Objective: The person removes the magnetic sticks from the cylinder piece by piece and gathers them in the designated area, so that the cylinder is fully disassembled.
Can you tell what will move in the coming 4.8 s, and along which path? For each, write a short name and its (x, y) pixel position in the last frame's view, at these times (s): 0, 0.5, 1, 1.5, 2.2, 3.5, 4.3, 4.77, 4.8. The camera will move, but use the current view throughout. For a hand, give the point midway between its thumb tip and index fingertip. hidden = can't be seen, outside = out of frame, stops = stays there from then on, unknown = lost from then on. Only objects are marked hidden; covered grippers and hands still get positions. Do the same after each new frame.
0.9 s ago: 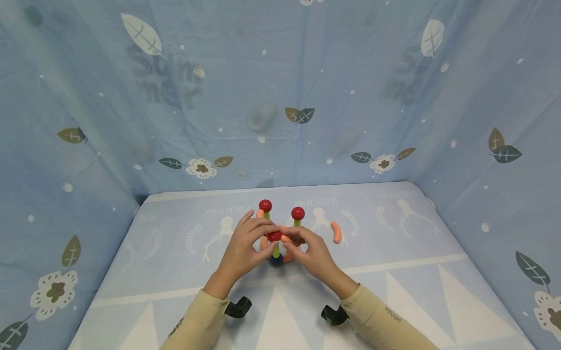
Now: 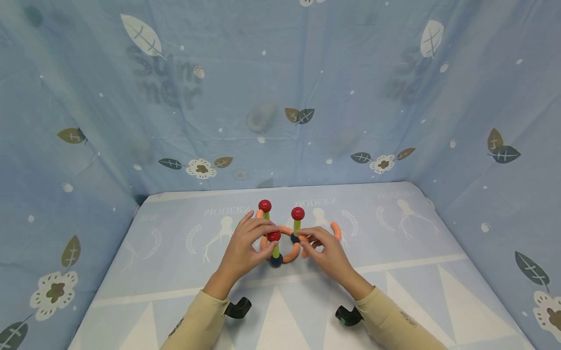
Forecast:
curved orange magnetic stick: (303, 241) (338, 234) (353, 237) stops
left hand: (275, 237) (275, 237) (275, 237) (275, 237) (276, 237) (254, 230) (258, 235) (261, 232) (261, 232)
right hand: (297, 239) (335, 226) (348, 226) (348, 227) (348, 226) (312, 241) (300, 240) (296, 237) (296, 237)

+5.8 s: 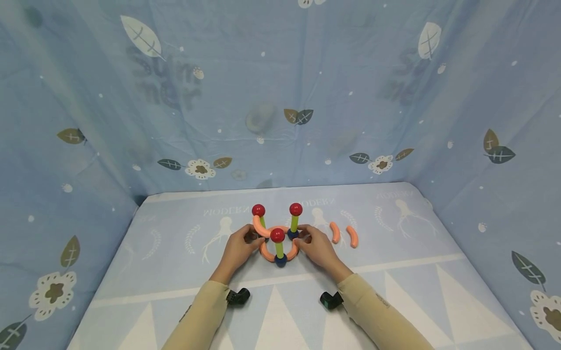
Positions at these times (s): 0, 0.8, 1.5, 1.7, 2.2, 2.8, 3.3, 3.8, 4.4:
curved orange magnetic stick: (260, 228) (262, 230) (267, 234) (269, 235) (270, 236) stops
red magnetic ball: (278, 235) (279, 235) (287, 232) stops
straight lime-green magnetic stick: (280, 250) (281, 249) (288, 247) stops
left hand: (260, 236) (259, 237) (258, 244) (258, 246) (258, 248) (254, 244) (242, 226) (264, 227) (275, 238)

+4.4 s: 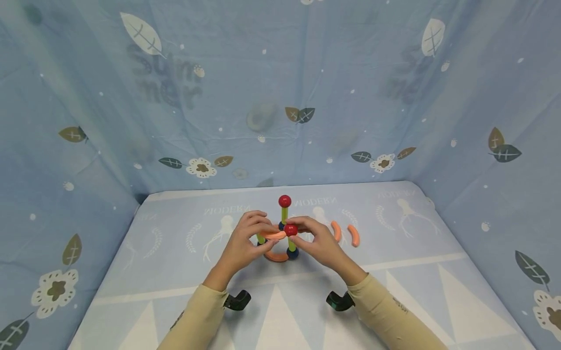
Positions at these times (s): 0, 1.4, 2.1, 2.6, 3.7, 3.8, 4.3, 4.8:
curved orange magnetic stick: (274, 235) (263, 239) stops
left hand: (276, 237) (274, 240) (274, 237) (271, 230) (256, 237) (256, 240) (255, 249) (266, 271)
right hand: (285, 231) (287, 229) (287, 229) (288, 229) (300, 235) (301, 237) (302, 246) (302, 250)

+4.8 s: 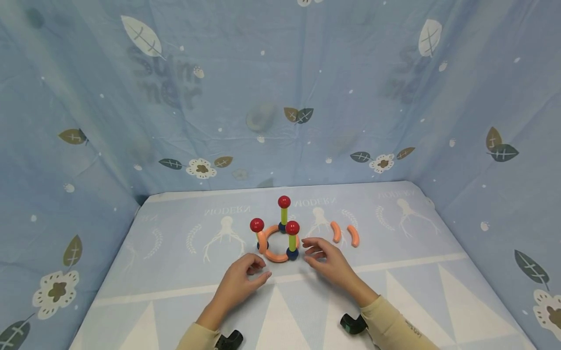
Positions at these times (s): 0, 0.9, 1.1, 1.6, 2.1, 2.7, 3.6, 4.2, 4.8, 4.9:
red magnetic ball: (292, 227) (292, 227) (292, 227) (292, 227) (292, 228) (294, 227) (313, 213) (320, 201) stops
left hand: (266, 271) (287, 257) (290, 251) (292, 243) stops
right hand: (302, 250) (300, 242) (300, 238) (296, 230) (291, 228) (290, 229) (308, 213) (316, 201) stops

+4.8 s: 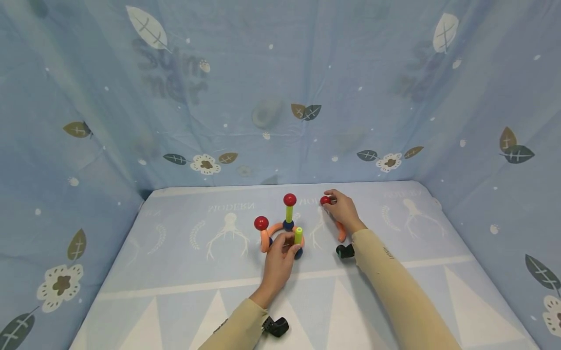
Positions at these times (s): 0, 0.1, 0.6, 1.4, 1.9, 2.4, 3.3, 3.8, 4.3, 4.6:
right hand: (322, 200) (323, 200) (324, 202) (325, 205) (319, 210) (312, 223) (297, 240) stops

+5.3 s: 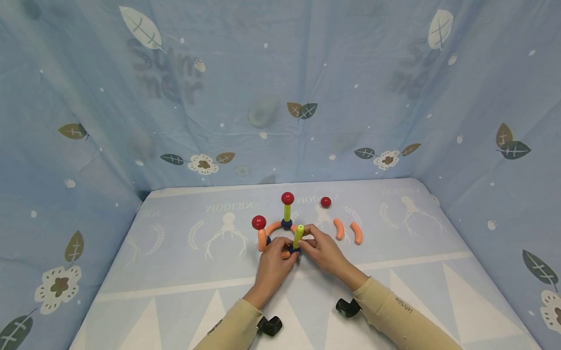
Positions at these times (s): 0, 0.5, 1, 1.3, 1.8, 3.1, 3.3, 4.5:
straight lime-green magnetic stick: (299, 235) (309, 231) (316, 228) (315, 226) (320, 225) (322, 226) (322, 226) (315, 224)
left hand: (293, 249) (294, 249) (294, 250) (294, 249) (294, 249) (297, 251) (298, 251) (256, 227)
right hand: (295, 238) (306, 234) (313, 228) (313, 227) (318, 227) (316, 226) (315, 227) (296, 232)

